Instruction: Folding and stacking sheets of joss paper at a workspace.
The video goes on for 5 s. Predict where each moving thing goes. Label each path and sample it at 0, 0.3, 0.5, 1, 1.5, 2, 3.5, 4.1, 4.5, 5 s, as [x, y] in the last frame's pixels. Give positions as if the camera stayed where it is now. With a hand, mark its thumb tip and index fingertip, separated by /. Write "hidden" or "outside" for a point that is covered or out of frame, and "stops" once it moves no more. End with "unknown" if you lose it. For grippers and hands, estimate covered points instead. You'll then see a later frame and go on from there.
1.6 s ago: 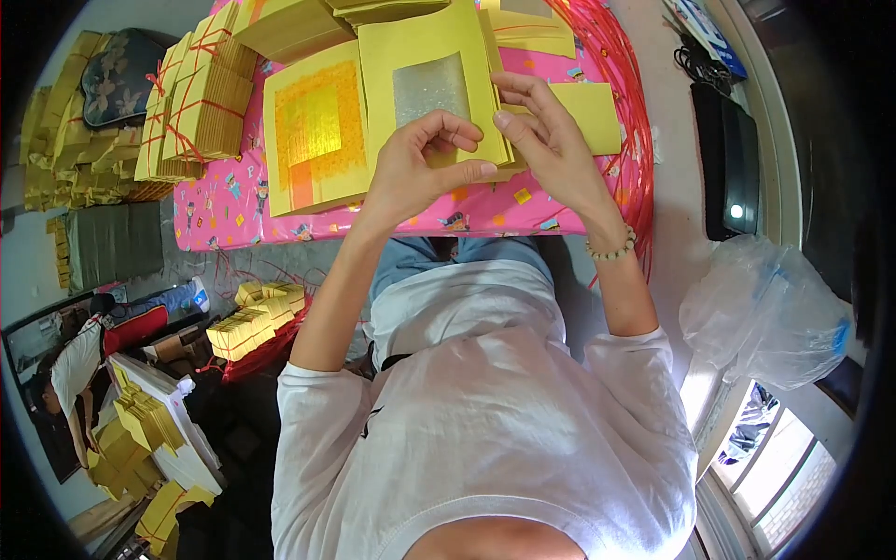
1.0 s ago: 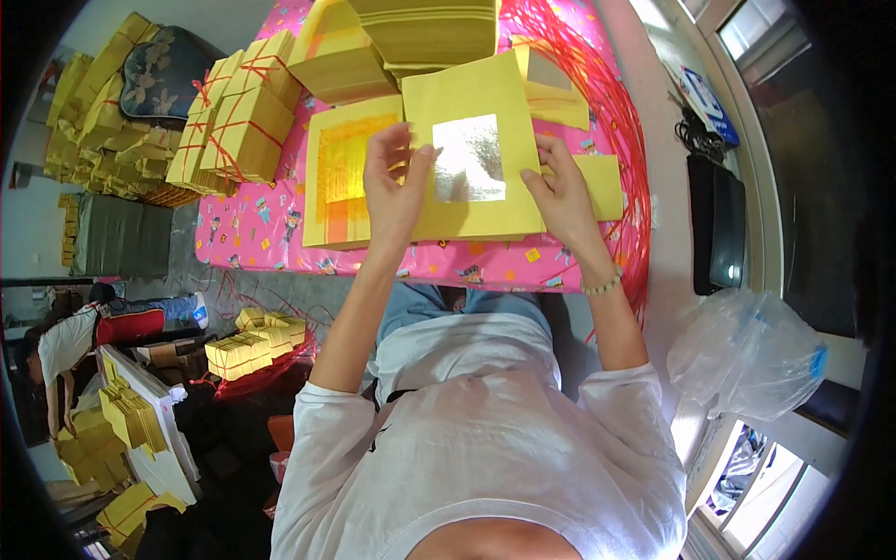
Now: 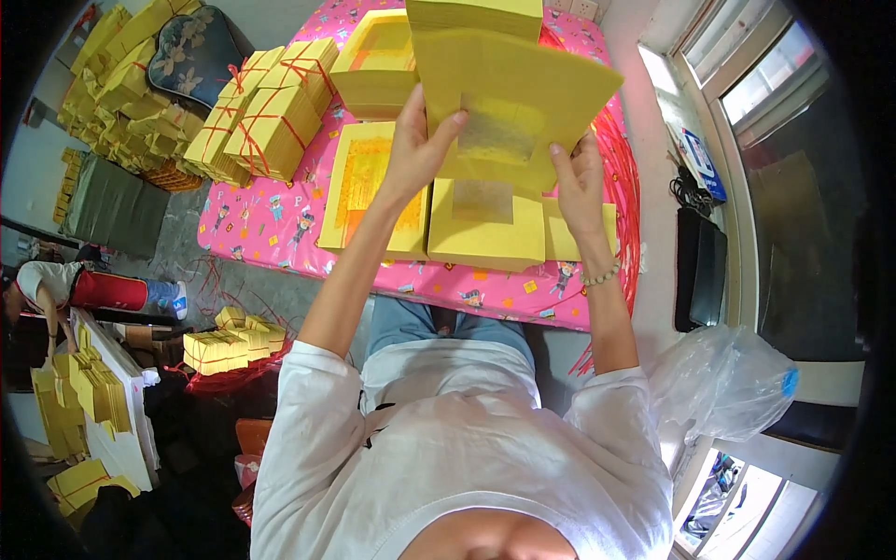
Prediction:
bunch of yellow joss paper with silver foil: [504, 119] [505, 144] [507, 152] [510, 151] [488, 181] [499, 206] [512, 162] [522, 175] stops
left hand: [466, 117]/[458, 83] [470, 149]/[458, 116] [469, 147]/[459, 116] [468, 143]/[467, 123] [460, 156]/[455, 136] [470, 190]/[472, 181] [504, 170]/[488, 129] [520, 166]/[508, 132] [505, 138]/[509, 133] [512, 142]/[505, 133]
right hand: [551, 146]/[555, 124] [545, 163]/[550, 137] [543, 161]/[552, 137] [552, 159]/[551, 138] [552, 180]/[543, 158] [542, 218]/[540, 183] [521, 170]/[529, 142] [544, 156]/[537, 143] [550, 147]/[545, 134] [550, 146]/[547, 134]

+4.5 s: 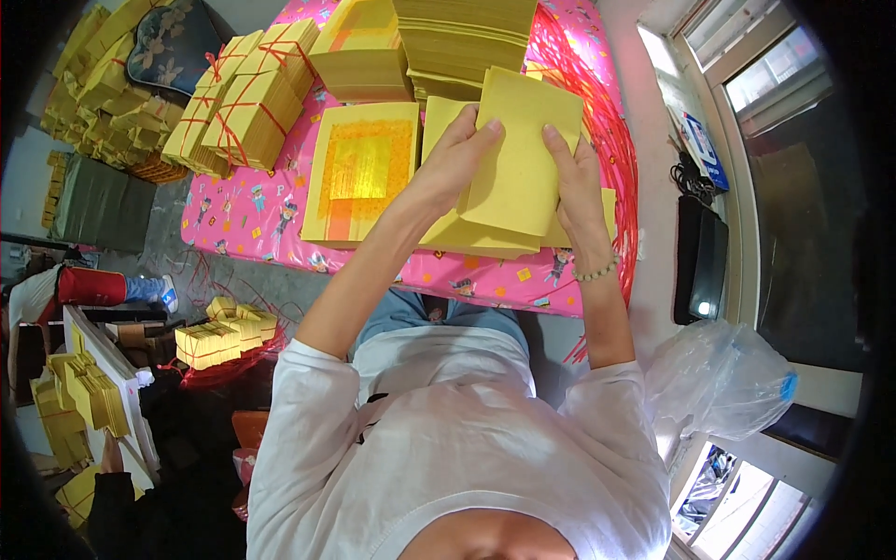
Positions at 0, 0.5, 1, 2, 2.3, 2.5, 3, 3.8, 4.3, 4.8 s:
bunch of yellow joss paper with silver foil: [519, 154] [521, 155] [531, 164] [487, 170] [495, 168] [496, 167] [495, 165] [516, 190] [546, 237] [604, 207]
left hand: [498, 118]/[502, 112] [505, 122]/[497, 111] [502, 146]/[505, 129] [458, 140]/[466, 127] [465, 136]/[472, 128] [465, 134]/[472, 125] [462, 133]/[469, 124] [474, 153]/[475, 134] [515, 178]/[517, 163] [488, 141]/[490, 132]
right hand: [547, 127]/[541, 113] [547, 127]/[543, 112] [570, 128]/[548, 118] [522, 138]/[508, 155] [522, 147]/[508, 157] [520, 155]/[508, 169] [515, 176]/[510, 194] [543, 185]/[527, 188] [584, 197]/[573, 190] [632, 228]/[629, 223]

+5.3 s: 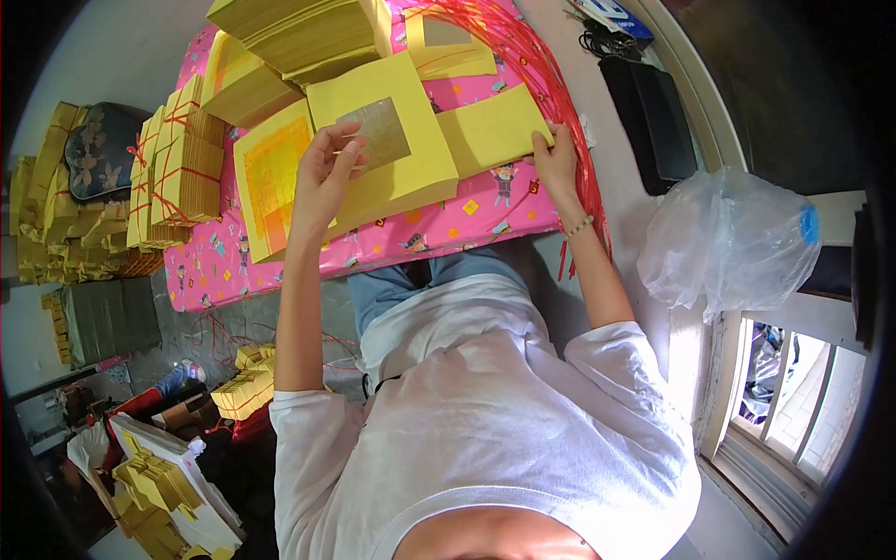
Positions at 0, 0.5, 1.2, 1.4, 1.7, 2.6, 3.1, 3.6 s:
bunch of yellow joss paper with silver foil: [497, 127] [491, 130] [474, 113] stops
bunch of yellow joss paper with silver foil: [378, 130] [378, 130] [358, 128] [359, 128] stops
left hand: [356, 143]/[359, 128] [369, 171]/[367, 156] [398, 200]/[391, 185] [397, 197]/[390, 187] [399, 195]/[389, 188] [395, 190]/[387, 189] stops
right hand: [534, 131]/[541, 128] [535, 136]/[552, 125] [462, 178]/[457, 165] [458, 172]/[455, 164] [454, 163]/[457, 159] [449, 157]/[452, 153] [468, 166]/[470, 158] [445, 172]/[453, 167]

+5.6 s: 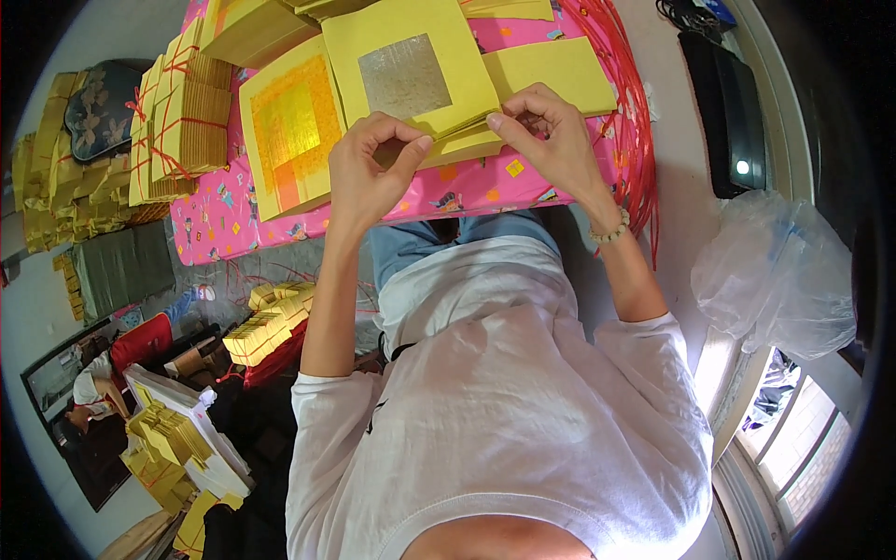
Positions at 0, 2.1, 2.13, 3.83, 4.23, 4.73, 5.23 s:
bunch of yellow joss paper with silver foil: [406, 74] [405, 74] [403, 74] [444, 153] [440, 114] [405, 43] [409, 43]
right hand: [490, 123]/[500, 121] [498, 94]/[499, 111] [500, 84]/[499, 107] [476, 75]/[461, 64] [500, 12]/[471, 3] [425, 40]/outside [433, 43]/[445, 4]

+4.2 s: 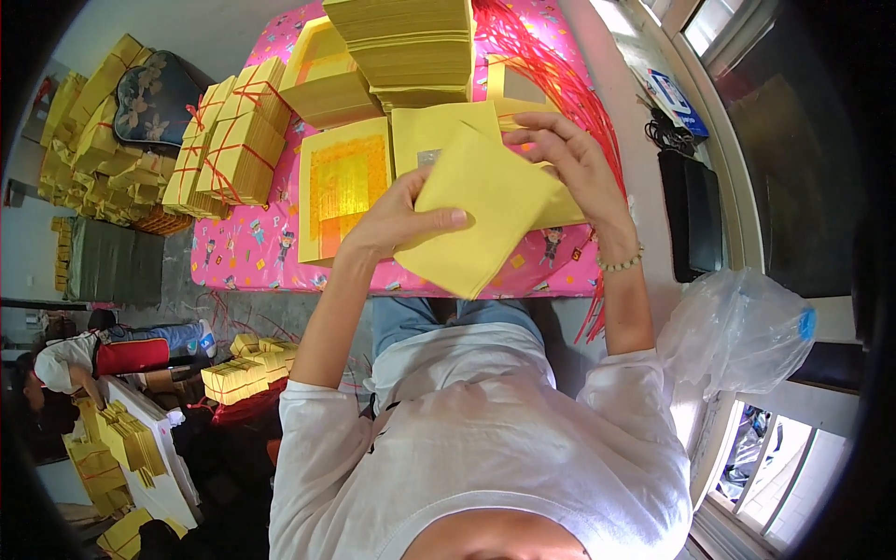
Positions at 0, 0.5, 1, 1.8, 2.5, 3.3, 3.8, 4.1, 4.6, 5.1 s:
bunch of yellow joss paper with silver foil: [476, 207] [456, 144] [458, 142] [457, 144] [464, 144] [466, 159] [483, 147] [478, 146] [484, 138] [519, 140]
left hand: [472, 224]/[475, 184] [463, 168]/[448, 134] [464, 170]/[452, 139] [463, 162]/[456, 145] [451, 153]/[439, 122] [426, 125]/[429, 112] [435, 124]/[446, 124] [433, 115]/[441, 120] [449, 130]/[457, 142] [482, 158]/[486, 159]
right hand: [534, 138]/[513, 125] [474, 148]/[484, 114] [480, 152]/[492, 120] [480, 152]/[483, 125] [488, 145]/[485, 121] [495, 149]/[493, 128] [508, 126]/[500, 111] [501, 120]/[492, 107] [501, 114]/[492, 104] [539, 118]/[529, 105]

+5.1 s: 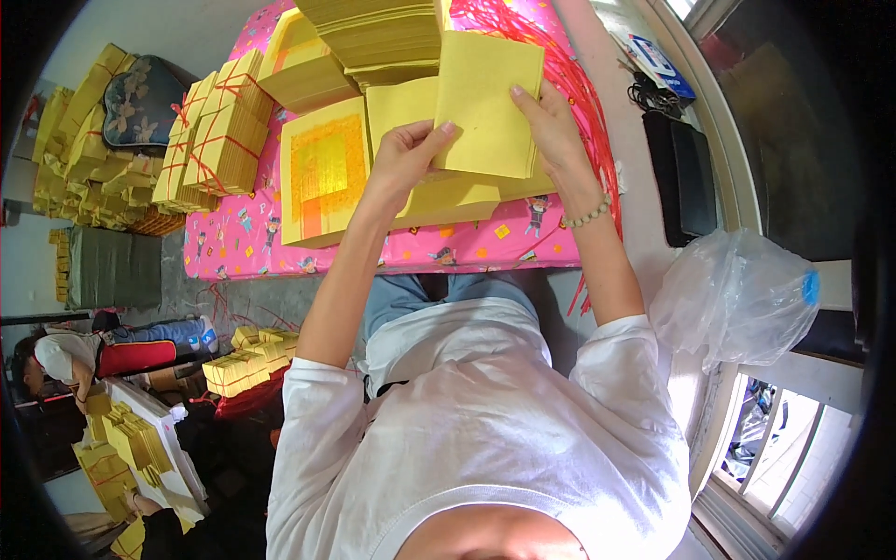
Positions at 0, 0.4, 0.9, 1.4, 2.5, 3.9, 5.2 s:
bunch of yellow joss paper with silver foil: [487, 105] [510, 124] [486, 103] [564, 137] [535, 152] stops
bunch of yellow joss paper with silver foil: [409, 112] [409, 112] [409, 112] [409, 112] [409, 112] [424, 143] [434, 142]
left hand: [455, 127]/[460, 130] [473, 131]/[478, 125] [437, 91]/[446, 85] [459, 129]/[455, 110] [441, 219]/[435, 192] [437, 200]/[432, 197] [432, 202]/[429, 197]
right hand: [512, 85]/[503, 74] [537, 108]/[529, 93] [549, 138]/[541, 124] [605, 130]/[599, 123] [539, 157]/[544, 141] [512, 180]/[511, 178] [491, 191]/[494, 189]

